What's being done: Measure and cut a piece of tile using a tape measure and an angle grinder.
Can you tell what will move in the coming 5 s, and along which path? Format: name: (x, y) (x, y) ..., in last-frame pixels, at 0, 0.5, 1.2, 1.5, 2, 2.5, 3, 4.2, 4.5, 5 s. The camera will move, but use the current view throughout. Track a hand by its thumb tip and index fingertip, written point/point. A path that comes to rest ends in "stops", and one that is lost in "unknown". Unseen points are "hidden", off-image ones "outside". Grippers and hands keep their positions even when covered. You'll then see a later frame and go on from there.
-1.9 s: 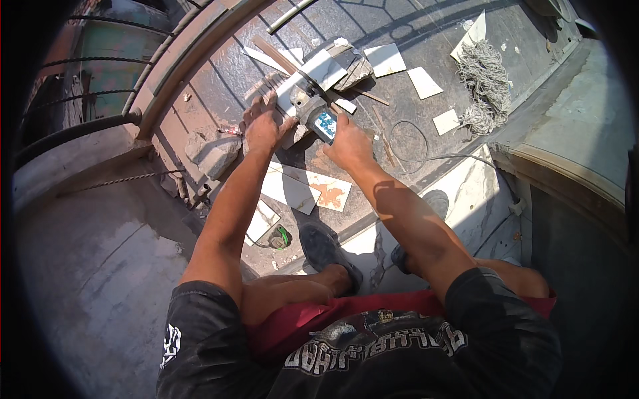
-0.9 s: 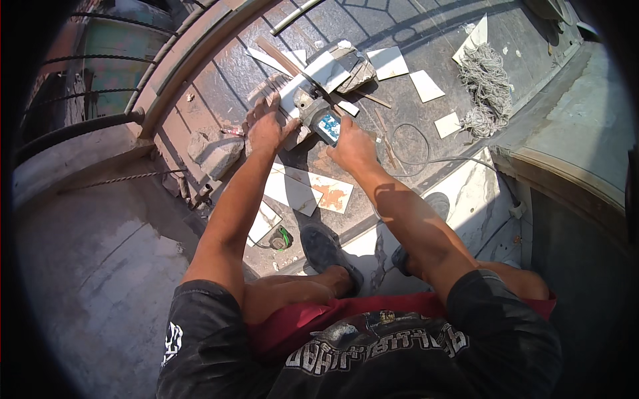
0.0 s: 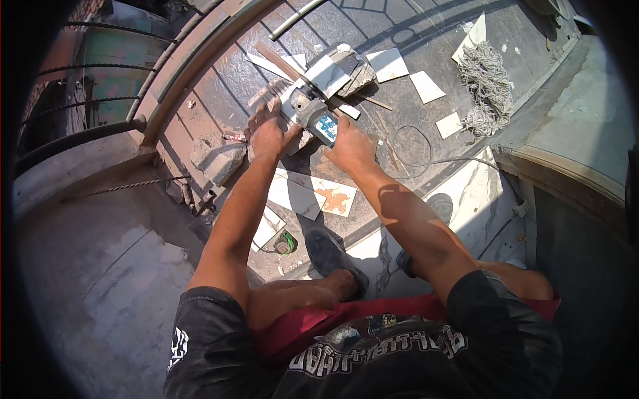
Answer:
angle grinder: (318, 120) (344, 135) (382, 127) (379, 132) (399, 132) (397, 132) (399, 130) (396, 133) (390, 133) (377, 134)
white rectangular tile piece: (291, 98) (291, 98) (291, 98) (291, 98) (291, 98) (285, 99) (239, 55) (304, 103) (300, 106) (296, 111)
left hand: (299, 128)/(277, 101) (301, 125)/(278, 99) (386, 147)/(379, 136) (388, 144)/(381, 136) (339, 120)/(313, 94) (297, 116)/(270, 83) (265, 68)/(215, 50) (314, 119)/(295, 93) (310, 116)/(290, 90) (379, 148)/(369, 130)
right hand: (329, 149)/(344, 125) (346, 164)/(366, 139) (367, 153)/(386, 136) (362, 159)/(385, 141) (379, 155)/(398, 138) (378, 153)/(397, 137) (382, 150)/(399, 138) (378, 154)/(397, 140) (374, 157)/(393, 140) (364, 163)/(373, 140)

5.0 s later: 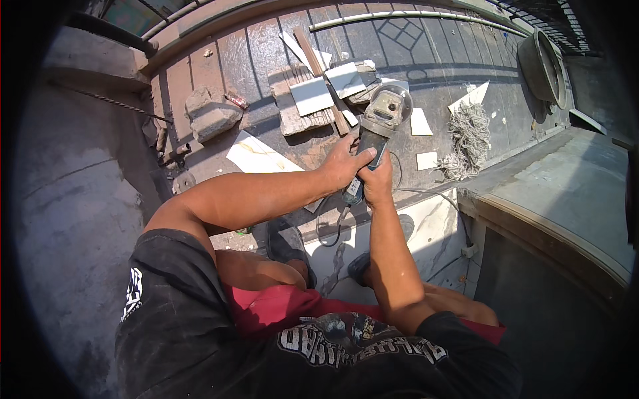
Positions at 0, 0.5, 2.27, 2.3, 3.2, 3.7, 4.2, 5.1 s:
angle grinder: (373, 141) (394, 137) (382, 140) (378, 141) (342, 152) stops
left hand: (374, 151)/(366, 136) (383, 190)/(380, 166) (348, 179)/(349, 165) (338, 174)/(337, 165) (303, 114)/(303, 93) stops
right hand: (353, 162)/(366, 146) (390, 144)/(384, 133) (365, 155)/(371, 137) (361, 154)/(372, 136) (333, 173)/(358, 152) (331, 173)/(354, 156) stops

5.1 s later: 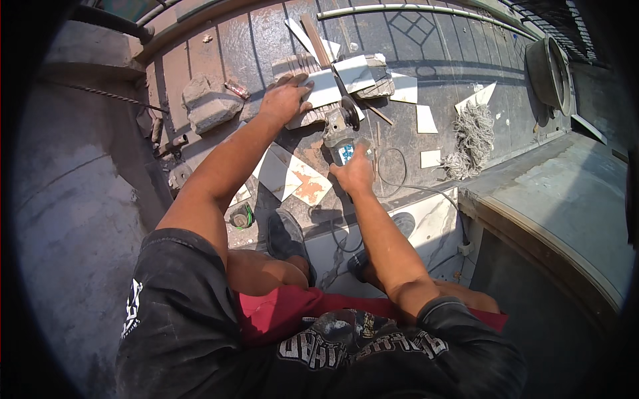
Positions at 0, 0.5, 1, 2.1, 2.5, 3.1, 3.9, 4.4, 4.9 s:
angle grinder: (343, 146) (343, 145) (343, 145) (342, 144) (342, 143) (340, 140) (339, 133) (338, 133) (340, 143)
right hand: (334, 167)/(357, 151) (334, 165)/(358, 149) (333, 165)/(358, 148) (333, 165)/(358, 149) (332, 164)/(356, 148) (332, 161)/(355, 146) (330, 154)/(353, 140) (329, 154)/(353, 140) (331, 163)/(356, 148)

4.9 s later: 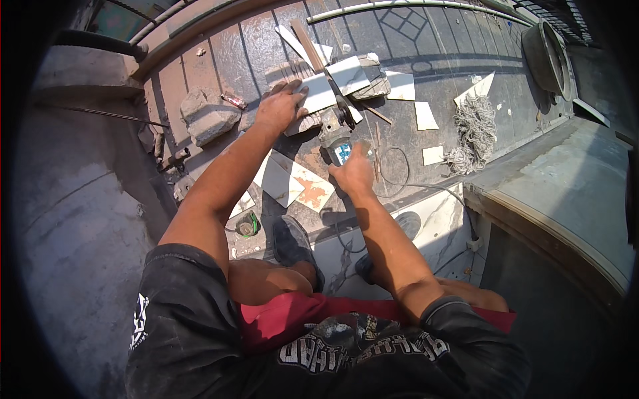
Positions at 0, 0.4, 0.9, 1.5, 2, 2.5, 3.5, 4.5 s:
angle grinder: (339, 146) (337, 141) (335, 132) (339, 142) (337, 138) (333, 130) (333, 135) (331, 137)
right hand: (332, 166)/(356, 149) (332, 162)/(353, 146) (329, 154)/(352, 139) (332, 162)/(355, 145) (330, 159)/(353, 143) (327, 153)/(350, 137) stops

